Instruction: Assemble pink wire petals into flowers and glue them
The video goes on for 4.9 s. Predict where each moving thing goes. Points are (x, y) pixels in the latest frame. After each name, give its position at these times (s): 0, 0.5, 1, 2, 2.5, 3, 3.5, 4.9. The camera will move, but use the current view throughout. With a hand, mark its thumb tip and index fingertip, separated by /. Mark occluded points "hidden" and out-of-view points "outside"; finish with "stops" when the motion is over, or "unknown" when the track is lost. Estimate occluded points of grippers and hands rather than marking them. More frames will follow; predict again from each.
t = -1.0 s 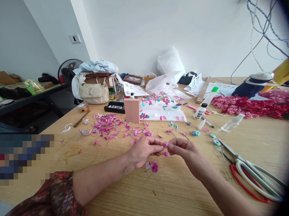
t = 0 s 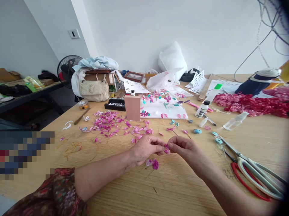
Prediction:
left hand: (169, 150)/(169, 149) (170, 148)/(168, 146) (169, 150)/(169, 147) (170, 146)/(169, 143) (169, 147)/(169, 143) (170, 147)/(169, 144) (169, 147)/(168, 144) (170, 152)/(170, 148)

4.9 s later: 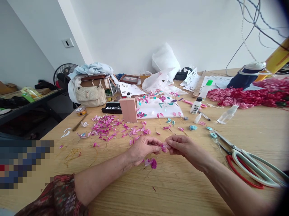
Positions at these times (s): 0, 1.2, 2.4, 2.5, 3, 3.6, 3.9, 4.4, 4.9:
small pink wire-petal flower: (164, 147) (163, 146) (163, 146) (164, 146) (163, 146) (164, 147) (163, 146) (159, 137) (163, 132)
left hand: (165, 150)/(165, 146) (163, 148)/(164, 145) (164, 149)/(165, 148) (164, 150)/(164, 148) (164, 151)/(164, 148) (164, 151)/(163, 149) (163, 149)/(162, 147) (160, 141)/(161, 140) (165, 137)/(164, 135)
right hand: (165, 140)/(168, 148) (163, 145)/(167, 150) (165, 145)/(168, 150) (165, 146)/(168, 150) (164, 146)/(167, 151) (165, 146)/(166, 149) (166, 143)/(165, 147) (160, 143)/(162, 143) (160, 142)/(159, 143)

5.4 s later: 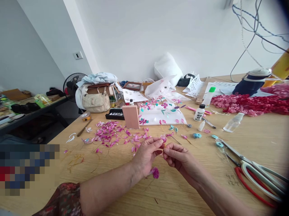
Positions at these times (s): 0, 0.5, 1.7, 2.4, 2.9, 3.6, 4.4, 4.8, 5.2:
small pink wire-petal flower: (163, 139) (158, 146) (157, 149) (157, 149) (157, 150) (158, 150) stops
left hand: (162, 141)/(164, 144) (159, 140)/(158, 146) (159, 144)/(155, 148) (159, 144)/(154, 149) (157, 145)/(153, 147) (158, 146)/(156, 148) (157, 147)/(154, 148) (158, 147)/(155, 148) (159, 146)/(157, 149)
right hand: (163, 148)/(166, 153) (161, 156)/(167, 161) (159, 153)/(162, 156) (160, 155)/(163, 159) (160, 154)/(165, 159) (160, 153)/(165, 158) (161, 154)/(163, 154) (161, 155)/(160, 153) (162, 154)/(161, 153)

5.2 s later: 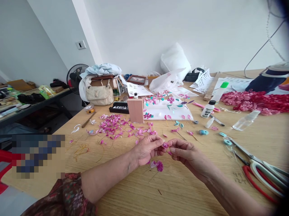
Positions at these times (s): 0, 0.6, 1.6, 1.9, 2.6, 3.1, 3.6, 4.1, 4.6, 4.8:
right hand: (168, 149)/(167, 147) (169, 147)/(166, 145) (171, 148)/(170, 146) (171, 148)/(169, 146) (171, 149)/(170, 147) (170, 148)/(172, 146) (172, 145)/(165, 140) (173, 145)/(165, 142) (170, 145)/(170, 143) (168, 146)/(169, 147)

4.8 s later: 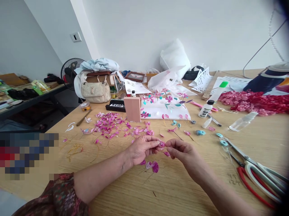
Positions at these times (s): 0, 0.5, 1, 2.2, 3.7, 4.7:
right hand: (165, 147)/(166, 148) (165, 149)/(165, 150) (164, 148)/(165, 150) (167, 151)/(165, 151) (165, 149)/(169, 155) (166, 150)/(170, 156)

